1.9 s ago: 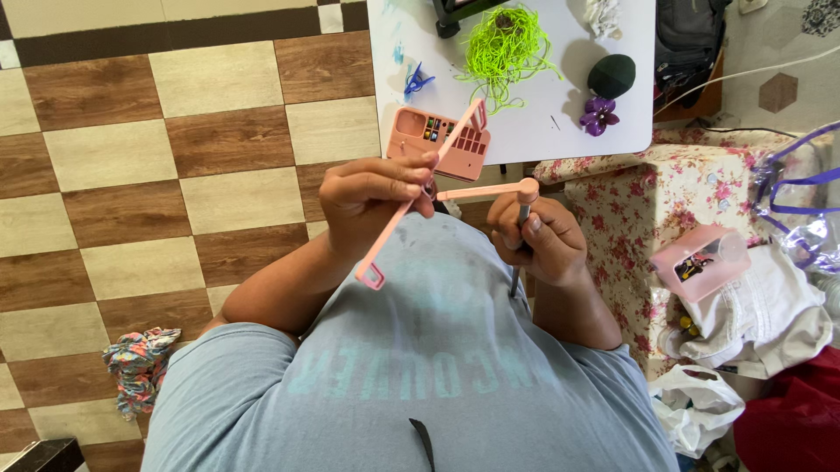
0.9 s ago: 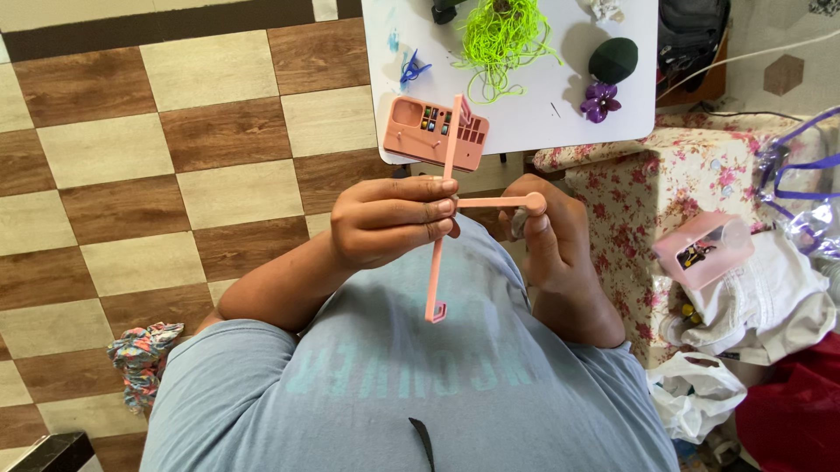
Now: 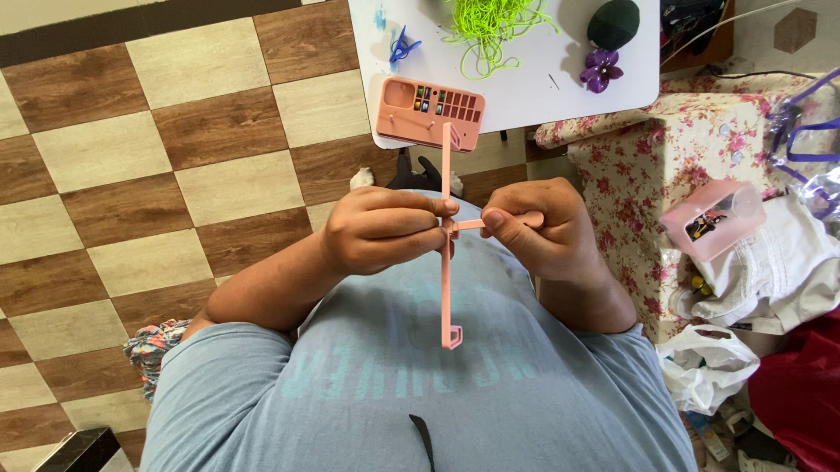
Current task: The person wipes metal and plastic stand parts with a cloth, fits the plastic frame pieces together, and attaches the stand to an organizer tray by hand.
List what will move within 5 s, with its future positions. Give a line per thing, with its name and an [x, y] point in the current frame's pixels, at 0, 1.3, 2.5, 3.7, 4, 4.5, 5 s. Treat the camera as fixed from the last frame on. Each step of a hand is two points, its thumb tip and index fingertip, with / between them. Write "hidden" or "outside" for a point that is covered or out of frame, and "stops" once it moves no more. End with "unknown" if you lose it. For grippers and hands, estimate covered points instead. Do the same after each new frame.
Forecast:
pink T-shaped stand with metal rod: [466, 226] [469, 237] [460, 249] [459, 226] [445, 180] [401, 119] [369, 85]
small grey cloth: hidden hidden hidden [467, 184] [462, 169] [566, 84] [516, 59]
left hand: [448, 243]/[442, 235] [462, 268]/[456, 243] [438, 258]/[446, 244] [429, 230]/[441, 220] [415, 159]/[432, 167] [363, 99]/[384, 111] [329, 77]/[347, 92]
right hand: [490, 215]/[489, 230] [492, 218]/[494, 236] [482, 249]/[482, 244] [467, 252]/[471, 220] [481, 218]/[480, 155] [545, 96]/[571, 59] [506, 90]/[518, 72]

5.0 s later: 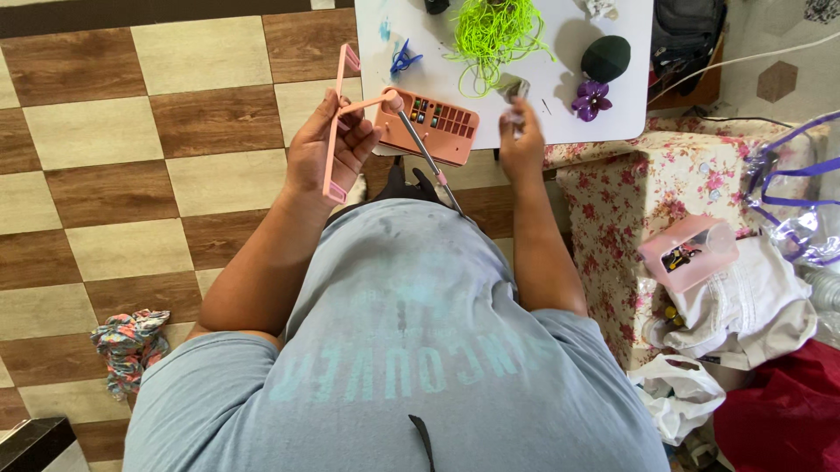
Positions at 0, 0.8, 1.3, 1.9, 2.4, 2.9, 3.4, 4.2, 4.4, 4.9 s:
pink T-shaped stand with metal rod: [365, 105] [531, 54] [490, 75] [503, 73] [488, 93] [471, 93] [475, 83] [460, 130] [459, 130] [465, 137]
left hand: [326, 94]/[343, 110] [341, 115]/[366, 120] [313, 127]/[334, 133] [306, 124]/[328, 132] [366, 115]/[372, 112] [425, 77]/[419, 46] [439, 78]/[440, 64] [330, 86]/[333, 77] [372, 146]/[370, 111] [379, 146]/[374, 120]
right hand: [501, 116]/[514, 100] [448, 120]/[454, 114] [452, 80]/[448, 76] [457, 67]/[449, 68] [451, 80]/[448, 76] [447, 81]/[445, 73] [443, 82]/[449, 78] [433, 97]/[440, 95] [430, 97]/[435, 95] [426, 103]/[431, 102]

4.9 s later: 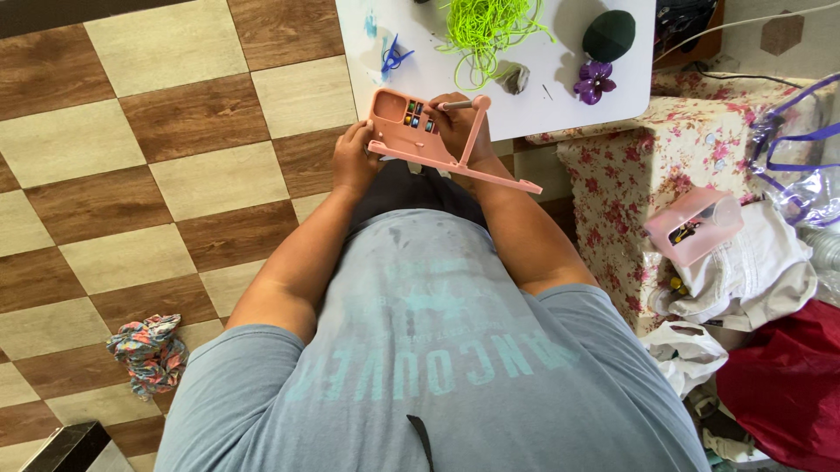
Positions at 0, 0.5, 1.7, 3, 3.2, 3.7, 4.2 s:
pink T-shaped stand with metal rod: [470, 142] [459, 137] [420, 150] [526, 147] [578, 205] [526, 172] [574, 176]
pink organizer tray: [415, 128] [415, 128] [440, 129] [412, 190] [408, 199] [400, 216] [383, 194]
small grey cloth: [513, 79] [513, 79] hidden [507, 225] [415, 267] [411, 258] [373, 287]
left hand: [379, 150]/[371, 124] [383, 155]/[371, 129] [383, 134]/[373, 114] [341, 186]/[367, 167] [340, 191]/[362, 170] [327, 220]/[353, 196] [331, 207]/[347, 181]
right hand: [427, 108]/[432, 106] [430, 117]/[442, 100] [463, 158]/[464, 162] [480, 195]/[495, 181] [415, 254]/[415, 256] [408, 244]/[403, 235] [381, 280]/[371, 274]

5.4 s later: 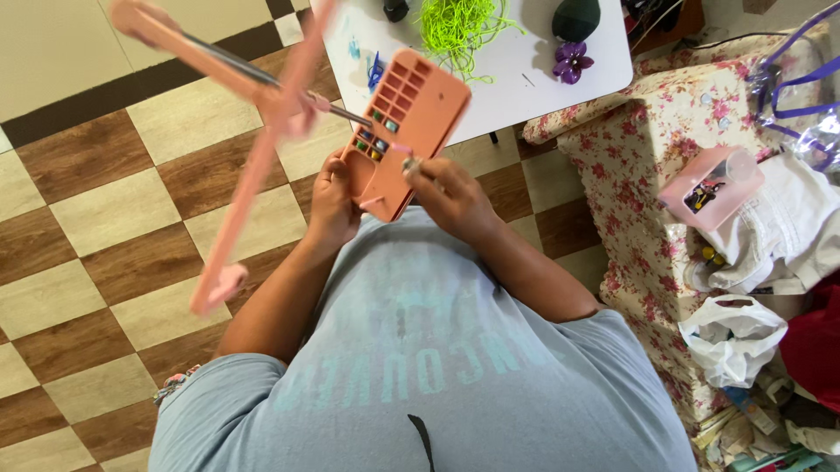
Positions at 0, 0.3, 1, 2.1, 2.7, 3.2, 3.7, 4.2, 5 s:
pink T-shaped stand with metal rod: [249, 89] [417, 196] [418, 105] [429, 98] [414, 36] stops
pink organizer tray: [404, 135] [400, 154] [389, 136] [405, 116] [407, 104] stops
small grey cloth: [411, 167] [453, 126] [495, 168] [488, 197] hidden hidden hidden hidden hidden
small dark green case: hidden hidden hidden hidden hidden hidden outside [440, 62] [385, 107]
left hand: [333, 162]/[358, 148] [334, 163]/[356, 155] [332, 150]/[351, 144] [371, 120]/[346, 95] [336, 113]/[331, 112] [340, 147]/[343, 145] [346, 131]/[350, 131] [373, 122]/[376, 118] [374, 112]/[376, 112]
right hand: [414, 184]/[407, 173] [456, 130]/[455, 116] [496, 167]/[489, 160] [491, 198]/[482, 191] outside outside [471, 12]/outside [446, 70]/[441, 54] [388, 112]/[388, 91]

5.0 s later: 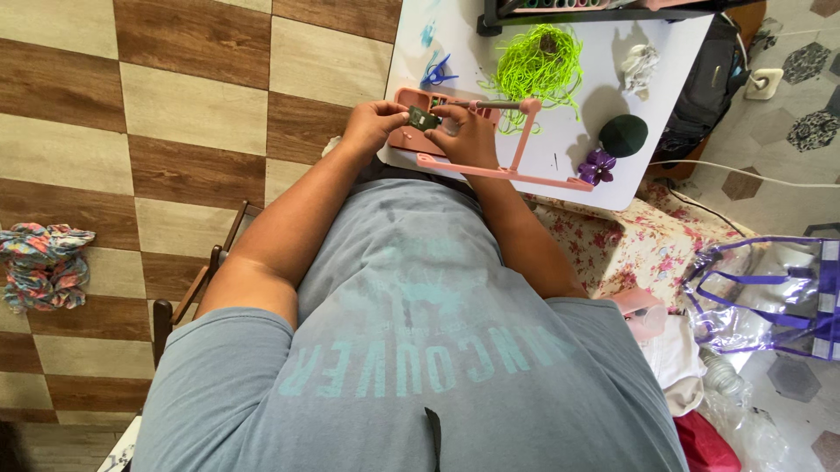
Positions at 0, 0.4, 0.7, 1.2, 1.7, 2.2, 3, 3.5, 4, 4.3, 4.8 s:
small dark green case: [423, 119] [410, 103] [411, 102] [394, 110] stops
translucent pink box of ribbons: hidden hidden hidden hidden hidden outside [613, 135] [523, 183] [512, 179] stops
pink lid with barcode label: hidden hidden hidden hidden hidden outside [638, 139] [542, 192] [536, 197] [542, 199] [545, 194]
left hand: [408, 115]/[409, 114] [396, 104]/[395, 100] [394, 108]/[400, 100] [380, 116]/[396, 101] [384, 106]/[379, 92] [402, 156]/[396, 145] [441, 205]/[435, 192] [508, 193]/[504, 185] [498, 187]/[499, 168] [510, 192]/[510, 170] [514, 186]/[510, 167]
right hand: [426, 134]/[437, 113] [453, 137]/[462, 119] [466, 143]/[477, 128] [476, 149]/[485, 138] [598, 89]/[601, 90] outside/[660, 5] [644, 176]/[634, 176] [528, 216]/[521, 219] [569, 178]/[600, 170] [572, 161]/[589, 162] [572, 150]/[587, 156]

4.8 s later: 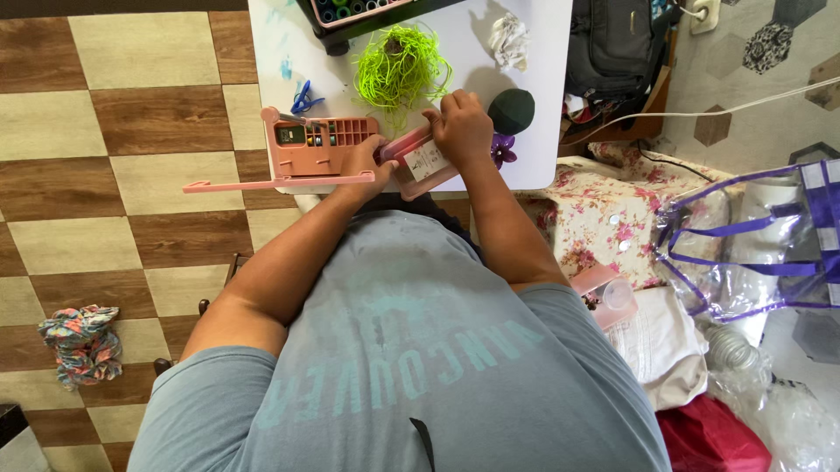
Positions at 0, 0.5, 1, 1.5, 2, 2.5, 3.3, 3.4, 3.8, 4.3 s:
translucent pink box of ribbons: [420, 157] [424, 150] [429, 140] [447, 137] stops
pink lid with barcode label: [425, 161] [432, 154] [439, 164] [512, 230] [479, 223] [489, 201] [475, 167] [468, 169] [421, 214] [356, 232]
small white spool with label: hidden hidden [452, 121] [452, 121] [472, 134] [476, 135] [300, 164] [276, 159] [251, 150] hidden
black spool: hidden hidden [446, 124] [446, 124] [446, 124] [446, 124] [480, 116] [479, 118] [440, 153] [373, 179]
left hand: [396, 163]/[388, 145] [400, 155]/[388, 142] [381, 129]/[389, 132] [407, 144]/[405, 129] [466, 154]/[465, 142] [461, 149]/[468, 141] [304, 177]/[298, 175] [279, 175]/[271, 173] [254, 173]/[260, 161] [276, 184]/[256, 137]
right hand: [427, 108]/[446, 110] [450, 92]/[460, 107] [485, 113]/[486, 136] [552, 161]/[536, 187] [502, 166]/[499, 179] [509, 138]/[505, 138] [480, 108]/[484, 103] [475, 111]/[478, 107] [423, 148]/[427, 143] [335, 171]/[346, 169]

